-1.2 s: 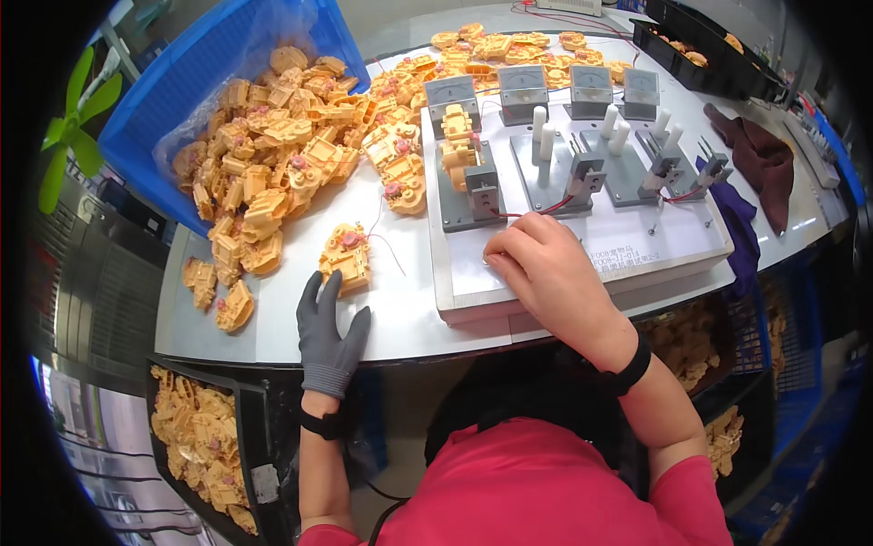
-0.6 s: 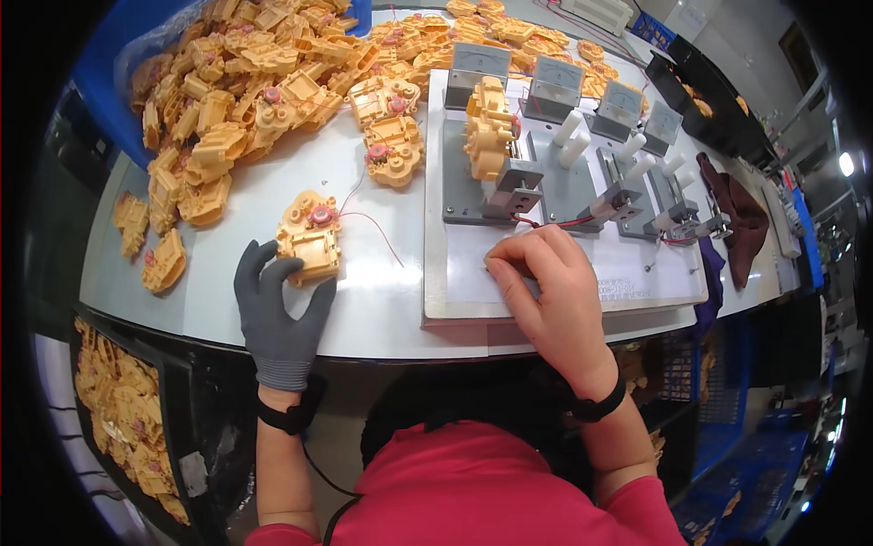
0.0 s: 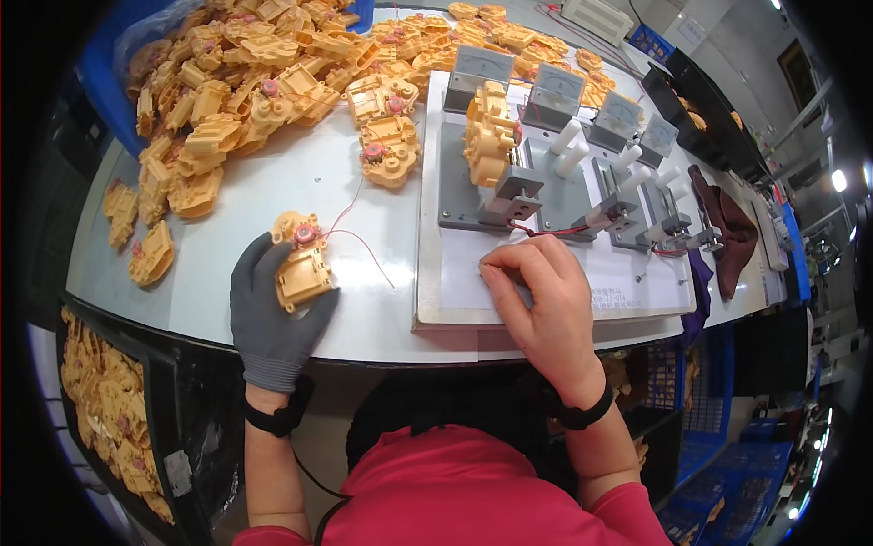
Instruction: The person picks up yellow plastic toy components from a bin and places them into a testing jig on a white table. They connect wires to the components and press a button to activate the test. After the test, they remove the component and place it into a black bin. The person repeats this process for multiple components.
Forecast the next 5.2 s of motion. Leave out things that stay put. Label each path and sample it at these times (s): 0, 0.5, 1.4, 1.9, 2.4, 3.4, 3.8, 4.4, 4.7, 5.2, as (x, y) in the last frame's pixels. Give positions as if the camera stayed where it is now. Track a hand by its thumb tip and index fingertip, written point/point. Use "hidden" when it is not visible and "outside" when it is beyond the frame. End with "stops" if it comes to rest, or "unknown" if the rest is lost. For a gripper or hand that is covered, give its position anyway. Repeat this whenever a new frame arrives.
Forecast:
yellow plastic toy gearbox with red wires: (301, 261) (301, 263) (304, 294) (481, 335) (498, 333) (509, 328) (575, 298) (455, 213) (457, 189) (495, 172)
left hand: (323, 292)/(287, 245) (328, 293)/(291, 255) (214, 300)/(297, 267) (457, 383)/(452, 312) (481, 377)/(489, 306) (439, 329)/(426, 256) (505, 364)/(487, 242) (390, 192)/(441, 195) (391, 157)/(465, 176) (432, 143)/(505, 171)
right hand: (489, 274)/(498, 266) (493, 271)/(499, 265) (491, 302)/(512, 242) (532, 357)/(525, 275) (576, 313)/(530, 280) (597, 297)/(543, 268) (625, 313)/(600, 250) (625, 219)/(633, 190) (605, 220)/(611, 193) (609, 230)/(614, 202)

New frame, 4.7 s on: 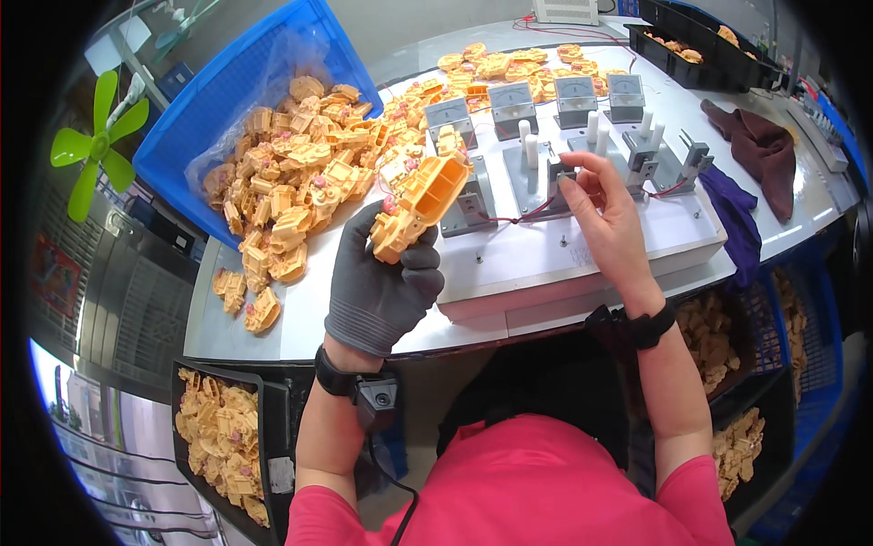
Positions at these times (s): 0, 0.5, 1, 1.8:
yellow plastic toy gearbox with red wires: (419, 207) (433, 189) (443, 176) (509, 110)
left hand: (374, 203)/(421, 198) (388, 188)/(436, 186) (396, 180)/(449, 173) (525, 98)/(502, 82)
right hand: (565, 186)/(563, 163) (566, 193)/(562, 169) (564, 194)/(561, 168) (553, 203)/(558, 191)

